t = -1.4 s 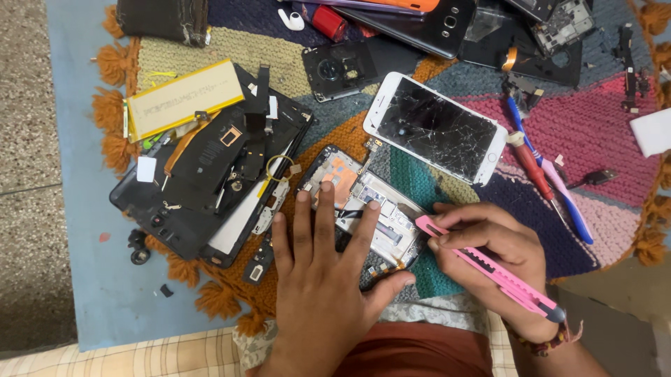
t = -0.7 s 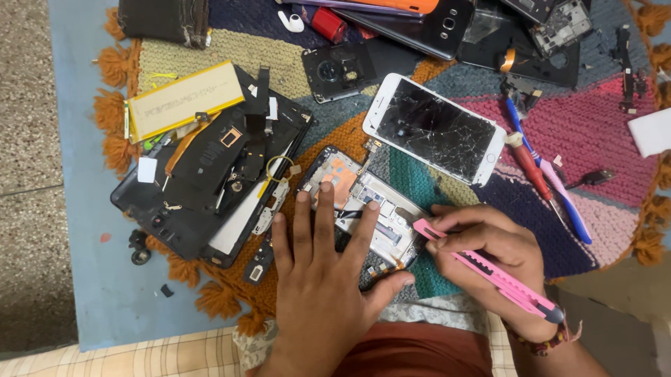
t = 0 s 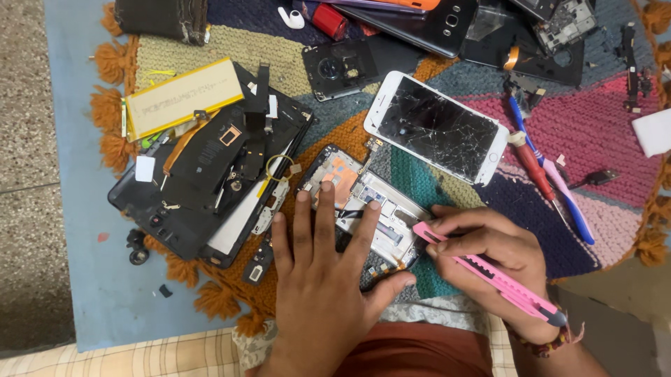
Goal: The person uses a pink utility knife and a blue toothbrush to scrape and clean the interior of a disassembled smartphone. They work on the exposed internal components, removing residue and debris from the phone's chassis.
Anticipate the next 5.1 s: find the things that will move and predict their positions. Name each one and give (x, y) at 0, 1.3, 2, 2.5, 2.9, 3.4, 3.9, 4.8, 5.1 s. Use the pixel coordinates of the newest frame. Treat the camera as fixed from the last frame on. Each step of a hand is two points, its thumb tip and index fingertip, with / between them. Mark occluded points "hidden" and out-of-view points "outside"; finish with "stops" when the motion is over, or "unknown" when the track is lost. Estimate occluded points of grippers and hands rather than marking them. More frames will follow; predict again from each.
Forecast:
pink utility knife: (488, 272) (494, 270) (495, 269) (494, 267) (488, 289) (445, 333) (494, 301) (500, 287) (499, 287)
disassembled smartphone chassis: (363, 212) (363, 213) (363, 212) (362, 209) (367, 198) (364, 210) (365, 212) (374, 215) (376, 214)
left hand: (412, 277)/(372, 205) (411, 276)/(372, 204) (401, 271)/(363, 217) (393, 275)/(361, 256) (379, 265)/(361, 247) (358, 264)/(349, 238) (398, 276)/(353, 218) (371, 266)/(355, 216) (360, 277)/(351, 235)
right hand: (433, 257)/(441, 249) (437, 253)/(449, 246) (438, 251)/(449, 242) (438, 249)/(447, 237) (430, 274)/(439, 261) (391, 323)/(402, 315) (438, 286)/(447, 274) (444, 268)/(454, 258) (443, 267)/(455, 256)

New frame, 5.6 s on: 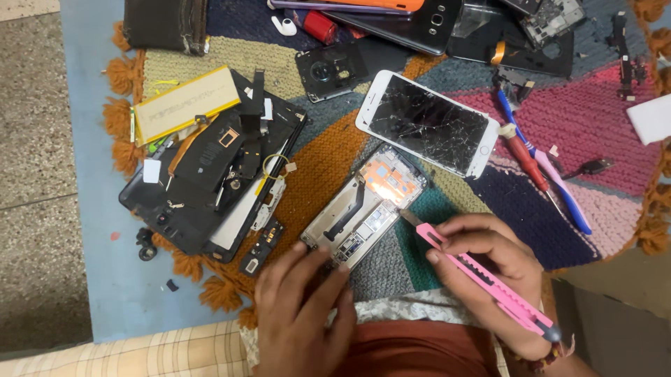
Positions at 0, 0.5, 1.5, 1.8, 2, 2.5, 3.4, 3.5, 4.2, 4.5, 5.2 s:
pink utility knife: (484, 280) (465, 283) (452, 276) (452, 277) (450, 279) (460, 276) (461, 281) (456, 285) (445, 287) stops
left hand: (346, 292)/(345, 272) (385, 282)/(360, 238) (383, 278)/(358, 236) (383, 278)/(358, 235) (383, 277)/(358, 235) (382, 277)/(358, 235) (365, 269)/(356, 236) stops
right hand: (432, 263)/(444, 251) (415, 267)/(423, 255) (405, 268)/(408, 256) (406, 269)/(409, 256) (403, 268)/(407, 258) (407, 261)/(416, 248) (413, 262)/(419, 254) (409, 270)/(415, 261) (403, 278)/(402, 267) (403, 274)/(404, 265) (403, 272)/(403, 262)

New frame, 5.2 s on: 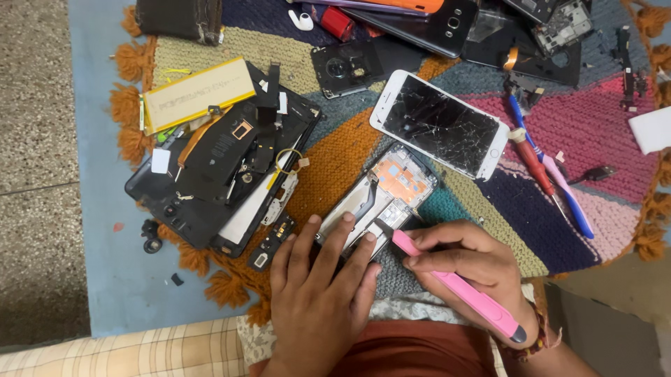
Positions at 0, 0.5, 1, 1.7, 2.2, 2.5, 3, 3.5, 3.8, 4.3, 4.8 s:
pink utility knife: (456, 284) (460, 348) (549, 283) (502, 270) (487, 270) (471, 275) (469, 272) (470, 271) (470, 270) (474, 271) (520, 277)
left hand: (375, 268)/(369, 237) (377, 311)/(382, 292) (375, 338)/(377, 331) (403, 313)/(379, 263) (401, 301)/(375, 250) (401, 297)/(374, 250) (399, 297)/(373, 250) (399, 294)/(374, 249) (398, 293)/(374, 250) (399, 293)/(375, 250) (390, 286)/(371, 252)
right hand: (412, 272)/(413, 262) (408, 348)/(409, 343) (517, 286)/(508, 280) (445, 253)/(458, 241) (436, 254)/(450, 237) (419, 265)/(428, 246) (419, 263)/(426, 246) (419, 261)/(426, 245) (420, 261)/(426, 245) (422, 264)/(429, 246) (479, 248)/(480, 233)

